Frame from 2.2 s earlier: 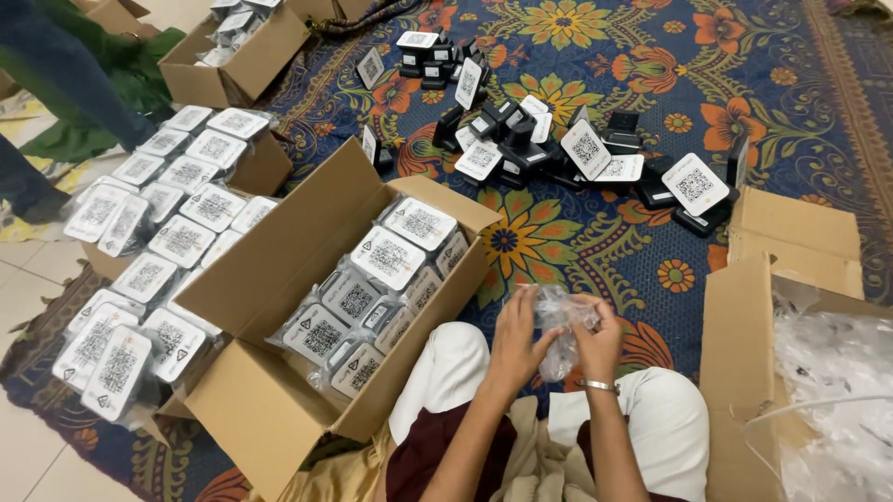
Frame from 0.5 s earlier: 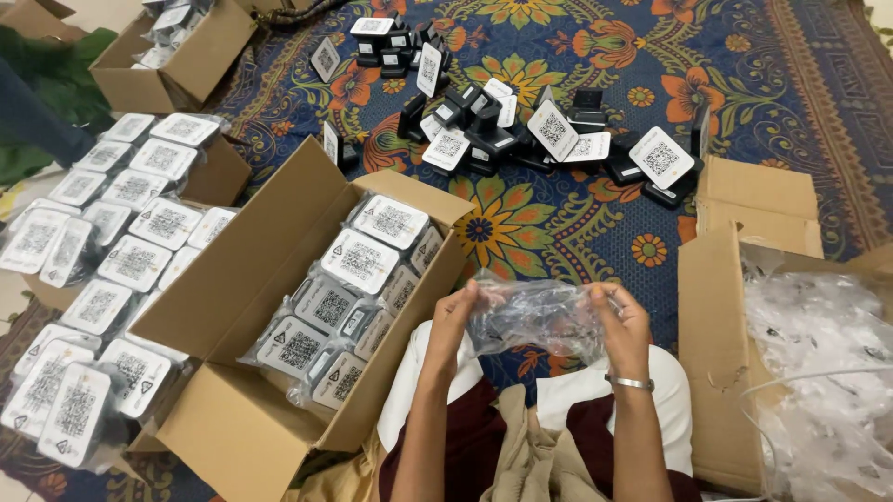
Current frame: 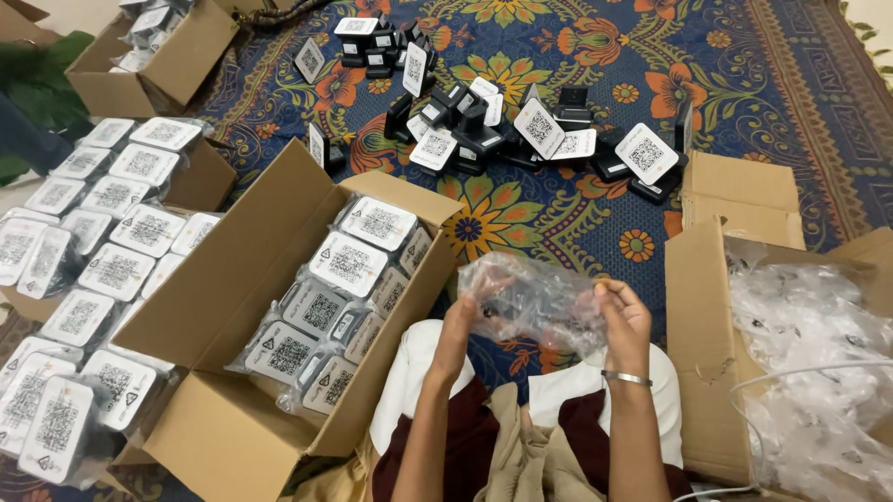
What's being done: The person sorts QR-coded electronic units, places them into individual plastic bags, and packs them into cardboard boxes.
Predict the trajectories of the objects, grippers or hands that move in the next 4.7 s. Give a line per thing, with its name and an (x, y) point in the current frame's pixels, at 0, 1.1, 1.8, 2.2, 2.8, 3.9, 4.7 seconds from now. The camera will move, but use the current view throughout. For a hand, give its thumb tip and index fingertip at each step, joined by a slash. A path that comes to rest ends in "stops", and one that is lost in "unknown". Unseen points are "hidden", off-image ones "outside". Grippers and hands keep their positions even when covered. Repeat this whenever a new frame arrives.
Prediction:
clear plastic bag: (534, 303) (526, 303) (538, 295) (524, 286) (474, 283) (502, 289) (480, 233)
left hand: (462, 294)/(492, 273) (453, 286)/(457, 270) (466, 289)/(469, 259) (498, 303)/(475, 269) (458, 314)/(448, 286) (494, 286)/(516, 248) (451, 237)/(460, 199)
right hand: (601, 289)/(598, 283) (602, 290)/(601, 280) (637, 288)/(629, 277) (548, 296)/(557, 273) (494, 274)/(492, 259) (517, 327)/(526, 261) (524, 212)/(524, 208)

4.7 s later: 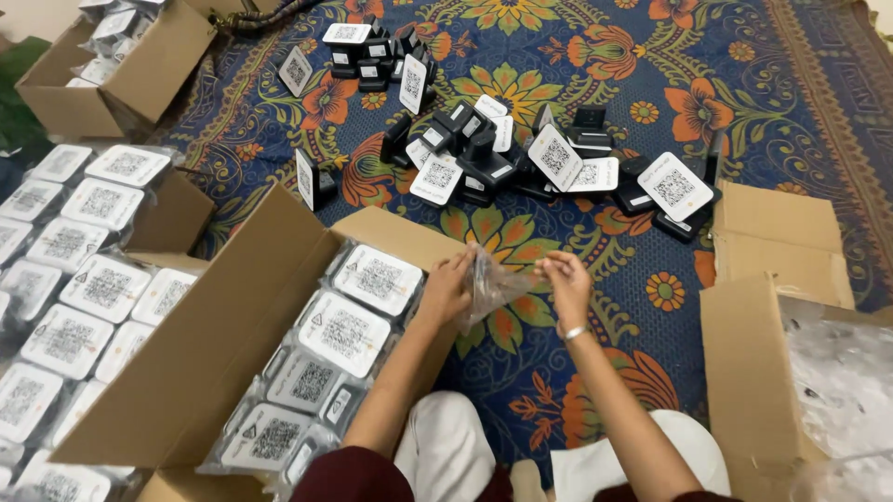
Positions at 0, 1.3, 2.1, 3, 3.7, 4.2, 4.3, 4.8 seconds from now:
clear plastic bag: (497, 284) (497, 319) (535, 361) (514, 361) (535, 360) (538, 406) (538, 405) (549, 400)
black QR-code unit: hidden (575, 363) (615, 364) (549, 369) (517, 367) (529, 431) (529, 428) (538, 431)
left hand: (464, 290)/(474, 247) (465, 308)/(479, 273) (513, 351)/(535, 312) (569, 437)/(603, 395) (556, 435)/(562, 379) (511, 395)/(547, 386) (518, 379)/(537, 370) (493, 349)/(495, 324)
right hand: (546, 261)/(545, 255) (588, 378)/(584, 374) (634, 432)/(623, 392) (593, 401)/(577, 393) (542, 350)/(549, 350) (580, 400)/(548, 388) (590, 423)/(571, 405) (622, 369)/(638, 335)

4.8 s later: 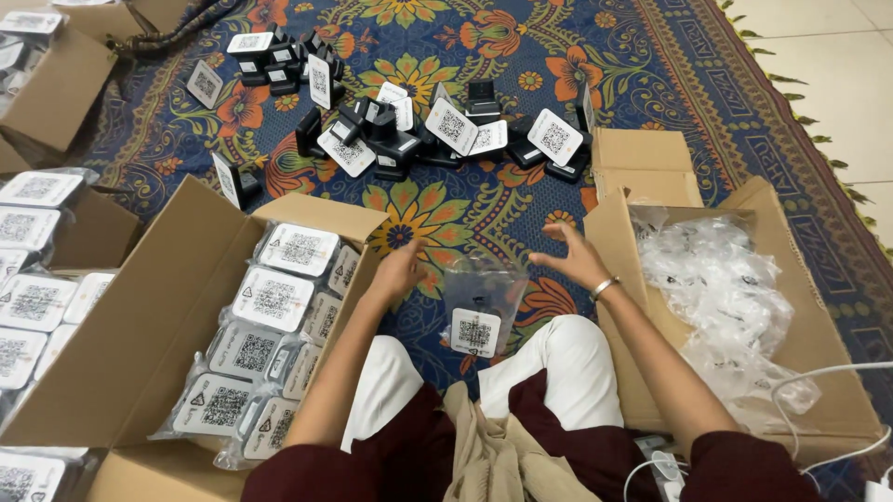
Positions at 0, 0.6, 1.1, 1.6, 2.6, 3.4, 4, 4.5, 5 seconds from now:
clear plastic bag: (481, 304) (484, 329) (489, 335) (507, 264) (248, 338) (245, 352) (270, 336) stops
black QR-code unit: (476, 332) (479, 344) (486, 342) (507, 270) (251, 337) (245, 352) (270, 336) stops
clear plastic bag: hidden hidden hidden hidden hidden hidden hidden (722, 317) (714, 297)
left hand: (427, 270)/(426, 249) (483, 303)/(485, 293) (492, 331)/(491, 304) (478, 263)/(476, 267) (277, 369)/(257, 361) (286, 362)/(257, 377) (502, 275)/(498, 242) (684, 344)/(691, 313) (663, 319)/(656, 284)
right hand: (532, 261)/(543, 234) (498, 300)/(493, 297) (483, 309)/(482, 311) (526, 284)/(526, 279) (281, 347)/(275, 300) (300, 358)/(272, 346) (506, 254)/(496, 234) (697, 325)/(740, 327) (724, 299)/(724, 288)

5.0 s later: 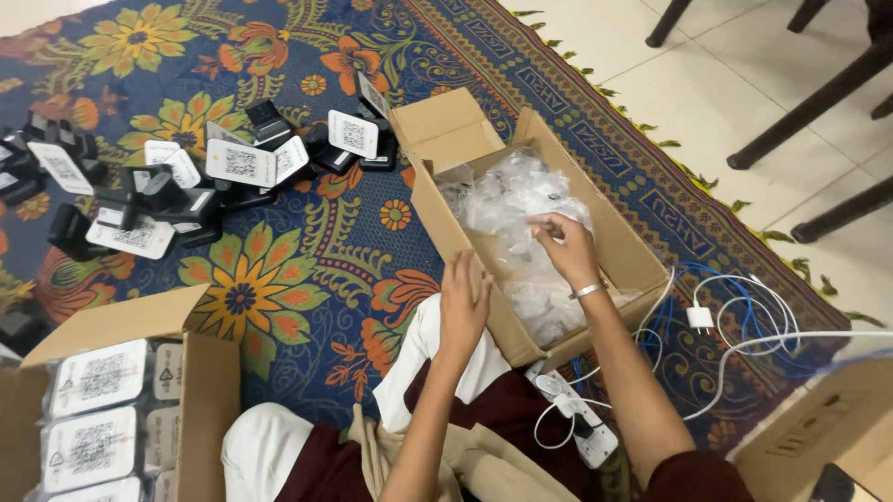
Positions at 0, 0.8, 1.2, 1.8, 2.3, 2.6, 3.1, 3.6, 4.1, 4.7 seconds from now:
clear plastic bag: (527, 237) (278, 379) (289, 354) (345, 338) (344, 333) (357, 329) (373, 316) (367, 332) (328, 295) (384, 299)
left hand: (490, 280)/(471, 252) (220, 380)/(218, 388) (191, 394)/(206, 399) (293, 357)/(311, 351) (255, 359)/(248, 336) (268, 363)/(245, 331) (308, 364)/(308, 325) (276, 339)/(311, 334) (234, 347)/(235, 317) (325, 351)/(333, 349)
right hand: (535, 235)/(532, 226) (341, 302)/(334, 290) (366, 297)/(361, 305) (378, 290)/(382, 289) (415, 270)/(423, 268) (441, 258)/(414, 286) (429, 275)/(423, 258) (432, 266)/(425, 258) (442, 259)/(431, 252) (401, 287)/(392, 289)

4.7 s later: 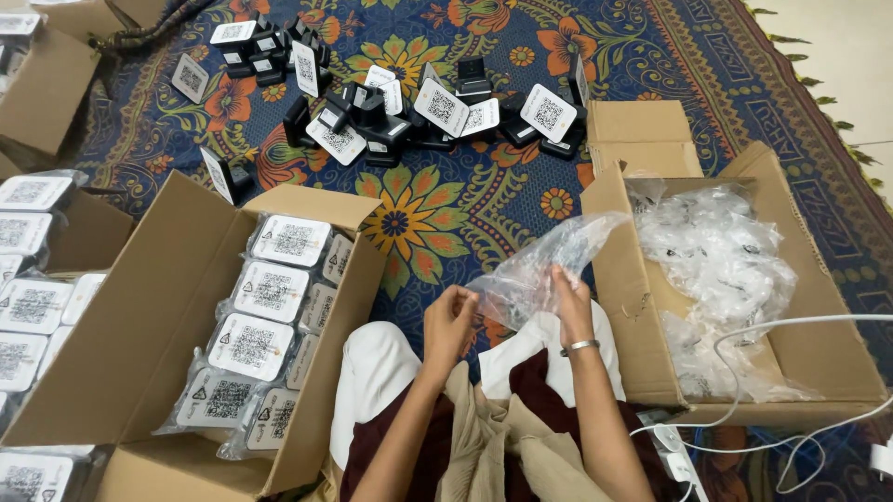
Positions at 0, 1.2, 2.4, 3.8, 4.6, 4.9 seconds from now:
clear plastic bag: (541, 272) (500, 214) (501, 227) (446, 191) (454, 220) (455, 221)
black QR-code unit: (548, 113) (548, 120) (520, 314) stops
black QR-code unit: (579, 84) (579, 84) (598, 93) (501, 264) stops
black QR-code unit: (473, 78) (473, 78) (473, 78) (473, 61) (385, 242) (385, 242)
black QR-code unit: (516, 125) (516, 125) (516, 125) (516, 125) (516, 125) (531, 168)
left hand: (477, 294)/(479, 297) (473, 229)/(479, 220) (473, 220)/(476, 213) (413, 203)/(410, 197) (441, 196)/(443, 190) (437, 194)/(439, 189)
right hand: (558, 269)/(546, 267) (556, 139)/(581, 112) (588, 99)/(603, 59) (462, 94)/(480, 71) (470, 200)/(464, 187) (509, 156)/(527, 147)

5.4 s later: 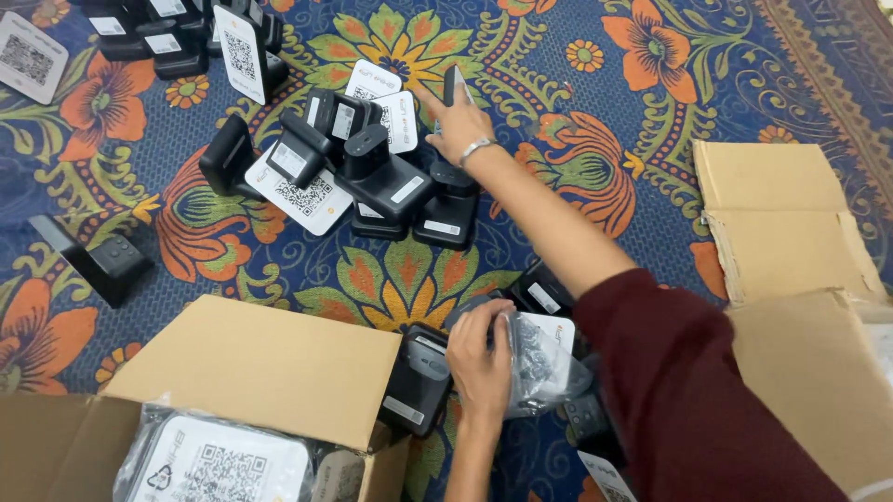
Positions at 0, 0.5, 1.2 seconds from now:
clear plastic bag: (537, 365) (537, 375) (527, 425)
black QR-code unit: (456, 98) (487, 194) (529, 369)
left hand: (502, 314)/(504, 305) (497, 319)/(499, 311) (486, 387)/(482, 374)
right hand: (431, 139)/(432, 93) (513, 214)/(502, 216) (570, 396)/(563, 365)

